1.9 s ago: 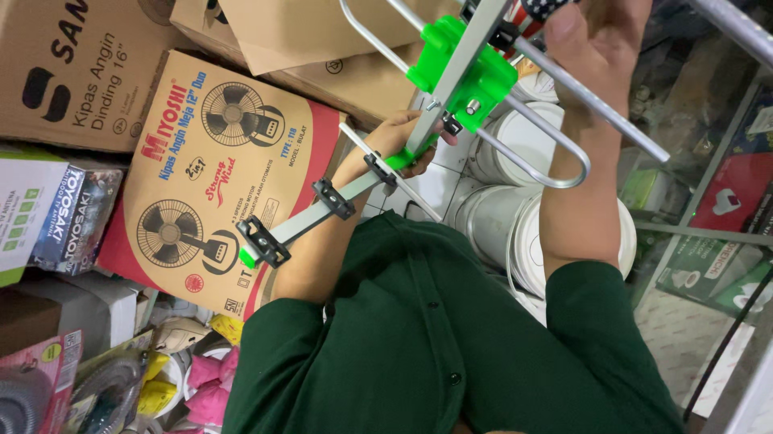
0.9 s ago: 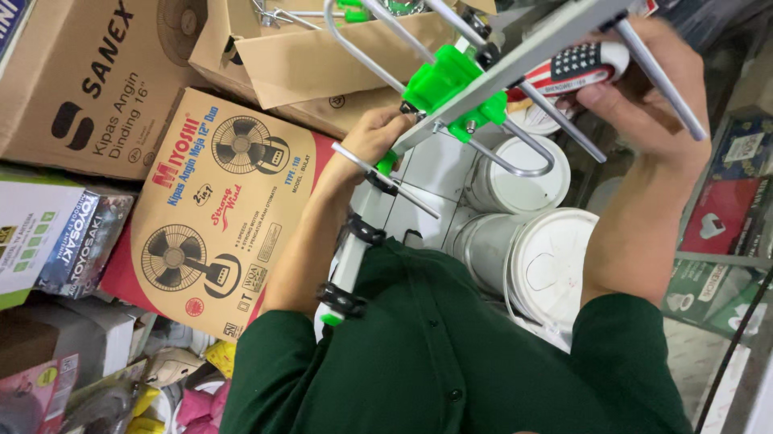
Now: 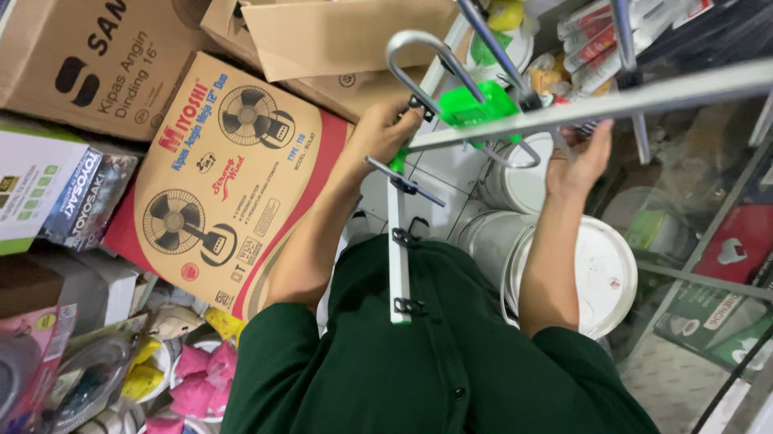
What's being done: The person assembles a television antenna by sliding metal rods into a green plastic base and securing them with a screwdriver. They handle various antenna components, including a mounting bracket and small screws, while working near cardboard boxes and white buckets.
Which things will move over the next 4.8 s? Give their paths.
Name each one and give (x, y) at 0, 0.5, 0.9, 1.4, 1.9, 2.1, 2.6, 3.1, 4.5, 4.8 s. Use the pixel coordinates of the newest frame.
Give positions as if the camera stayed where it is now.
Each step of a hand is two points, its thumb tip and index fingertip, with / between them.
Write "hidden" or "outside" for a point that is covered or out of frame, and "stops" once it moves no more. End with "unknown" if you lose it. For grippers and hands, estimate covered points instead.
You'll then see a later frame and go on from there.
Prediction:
TV antenna with green plastic base: (478, 117) (422, 89) (427, 82) (456, 76) (449, 70) (449, 73) (442, 65) (444, 69) (448, 58) (447, 55)
black plastic rod clip: (420, 107) (429, 113) (436, 119) (447, 126) (460, 119) (465, 117) (477, 111) hidden hidden (454, 140)
left hand: (419, 113)/(423, 118) (389, 111)/(400, 124) (405, 110)/(415, 131) (415, 112)/(430, 132) (414, 117)/(434, 136) (414, 120)/(435, 138) (416, 115)/(437, 137) (416, 122)/(427, 132) (417, 130)/(414, 116) (415, 126)/(412, 109)
right hand: (606, 121)/(594, 111) (439, 99)/(444, 86) (457, 98)/(464, 88) (432, 121)/(437, 105) (464, 107)/(462, 103) (473, 107)/(465, 104) (499, 113)/(488, 109) (460, 108)/(450, 118) (450, 114)/(440, 125) (463, 119)/(459, 106)

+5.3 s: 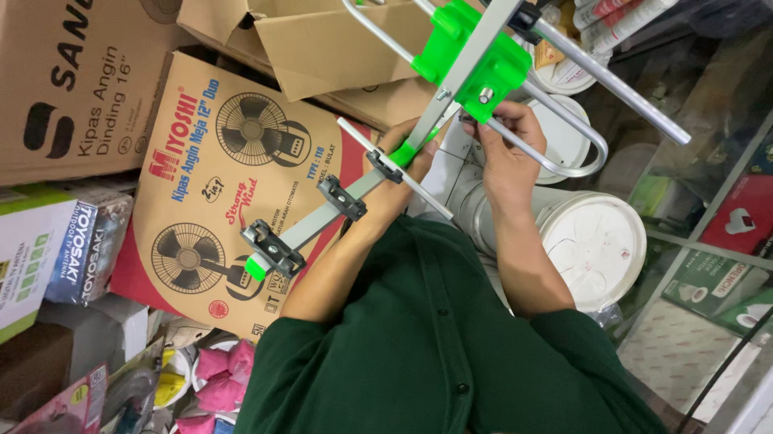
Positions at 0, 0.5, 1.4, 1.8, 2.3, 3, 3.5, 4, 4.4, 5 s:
TV antenna with green plastic base: (472, 60) (470, 66) (472, 80) (473, 77) (474, 79) (470, 73) (476, 72) (477, 67) stops
black plastic rod clip: (473, 123) (457, 113) hidden hidden (466, 144) (460, 145) (465, 136) (470, 127) (452, 105) (450, 105)
left hand: (433, 147)/(424, 121) (430, 142)/(422, 115) (429, 137)/(424, 103) (428, 136)/(424, 100) (427, 135)/(425, 104) (423, 134)/(418, 103) (426, 138)/(420, 109) (430, 143)/(421, 114) (434, 150)/(426, 115) (433, 150)/(423, 115)
right hand: (485, 120)/(490, 108) (468, 124)/(480, 104) (461, 129)/(479, 117) (463, 139)/(480, 131) (458, 137)/(459, 124) (452, 135)/(452, 116) (457, 113)/(463, 109) (452, 119)/(457, 113) (459, 115)/(454, 106) (460, 113)/(456, 107)

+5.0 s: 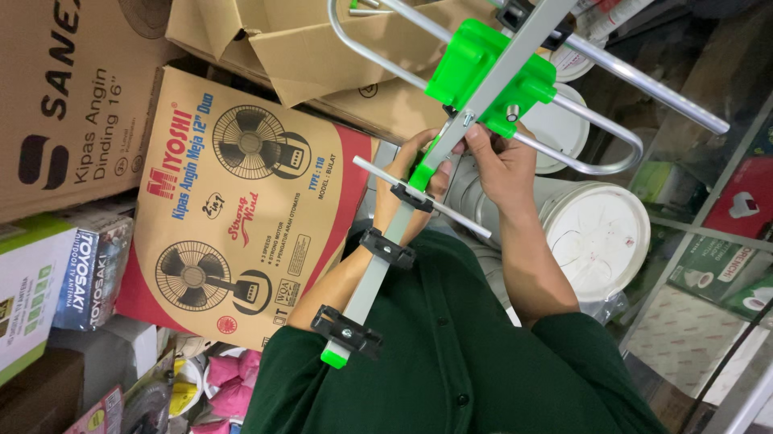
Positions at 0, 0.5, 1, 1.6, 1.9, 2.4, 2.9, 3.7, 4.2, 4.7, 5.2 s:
TV antenna with green plastic base: (492, 78) (487, 79) (486, 75) (483, 70) (484, 70) (491, 71) (483, 71) (484, 77) (482, 84) (474, 78) (465, 77)
black plastic rod clip: (461, 119) (459, 123) (451, 129) (451, 137) (448, 140) (453, 139) (453, 139) (457, 137) (457, 141) (523, 122) (440, 105)
left hand: (446, 166)/(435, 132) (444, 164)/(432, 132) (446, 165)/(432, 133) (445, 171)/(430, 135) (446, 170)/(431, 136) (442, 195)/(419, 123) (446, 184)/(425, 122) (432, 203)/(429, 118) (421, 180)/(429, 121) (417, 156)/(437, 124) (413, 151)/(431, 123)
right hand: (472, 128)/(468, 122) (460, 139)/(466, 125) (462, 151)/(458, 133) (461, 151)/(463, 124) (461, 155)/(455, 139) (462, 153)/(463, 134) (459, 156)/(461, 137) (456, 149)/(465, 122) (455, 151)/(464, 129) (502, 123)/(507, 112) (434, 124)/(439, 116)

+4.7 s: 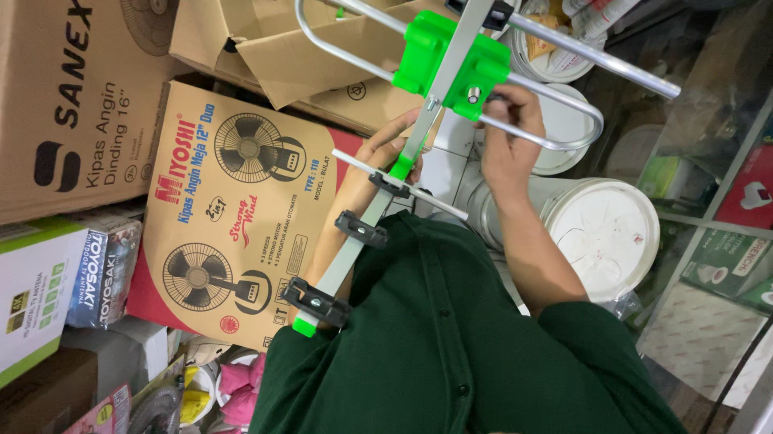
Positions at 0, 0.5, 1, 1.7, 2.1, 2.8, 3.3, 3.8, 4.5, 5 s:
TV antenna with green plastic base: (452, 65) (444, 65) (452, 68) (471, 64) (484, 91) (518, 123) (438, 128) (399, 136) (471, 158) (567, 153)
black plastic rod clip: (498, 100) (417, 90) (417, 90) (417, 90) (417, 90) (417, 90) (417, 90) hidden hidden hidden
left hand: (401, 143)/(421, 114) (397, 138)/(416, 114) (401, 140)/(429, 125) (422, 127)/(452, 128) (433, 143)/(461, 136) (466, 171)/(464, 161) (389, 161)/(411, 177) (351, 157)/(378, 152) (429, 160)/(446, 161) (533, 162)/(542, 162)
right hand: (483, 107)/(487, 97) (424, 120)/(429, 112) (458, 101)/(437, 98) (463, 109)/(439, 107) (473, 129)/(449, 127) (470, 169)/(468, 139) (535, 119)/(536, 111) (410, 102)/(410, 83) (490, 161)/(501, 143) (588, 192)/(589, 184)

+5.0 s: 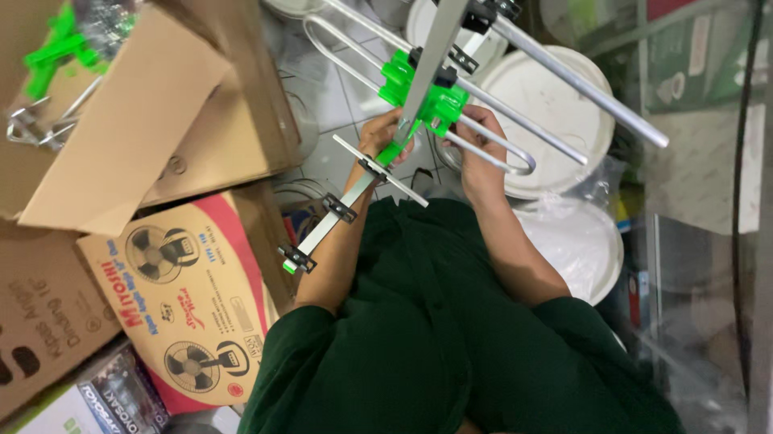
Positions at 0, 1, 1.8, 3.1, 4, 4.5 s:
TV antenna with green plastic base: (423, 93) (515, 44) (444, 80) (222, 121) (169, 119) (143, 130)
left hand: (390, 127)/(412, 112) (474, 83)/(487, 69) (411, 122)/(436, 116) (225, 205)/(254, 172) (151, 189)/(187, 164) (114, 179)/(151, 163)
right hand: (460, 122)/(460, 111) (511, 113)/(516, 104) (452, 116)/(445, 103) (308, 62)/(303, 58) outside (109, 21)/(96, 23)

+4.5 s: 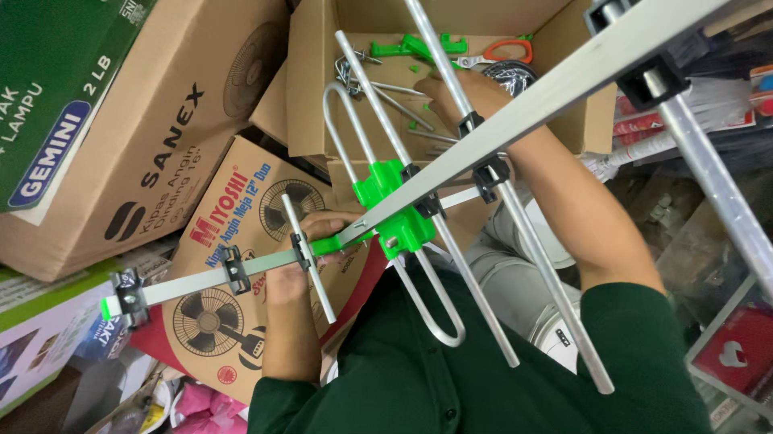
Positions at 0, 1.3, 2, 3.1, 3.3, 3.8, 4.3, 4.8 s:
TV antenna with green plastic base: (394, 210) (399, 210) (481, 264) (494, 294) (492, 304) (485, 336) (468, 350) (478, 376)
short aluminium rod: (399, 89) (401, 76) (559, 276) (545, 308) (588, 307) (545, 325) (558, 392) outside
left hand: (336, 221)/(367, 228) (346, 224)/(372, 226) (422, 306)/(449, 282) (439, 335)/(463, 322) (439, 347)/(467, 332) (430, 367)/(455, 356) (428, 396)/(458, 394) outside
right hand: (439, 109)/(425, 94) (442, 112)/(430, 86) (558, 302)/(545, 294) (543, 309)/(544, 286) (565, 301)/(570, 289) (537, 323)/(533, 309) (540, 372)/(538, 364) (576, 412)/(572, 402)

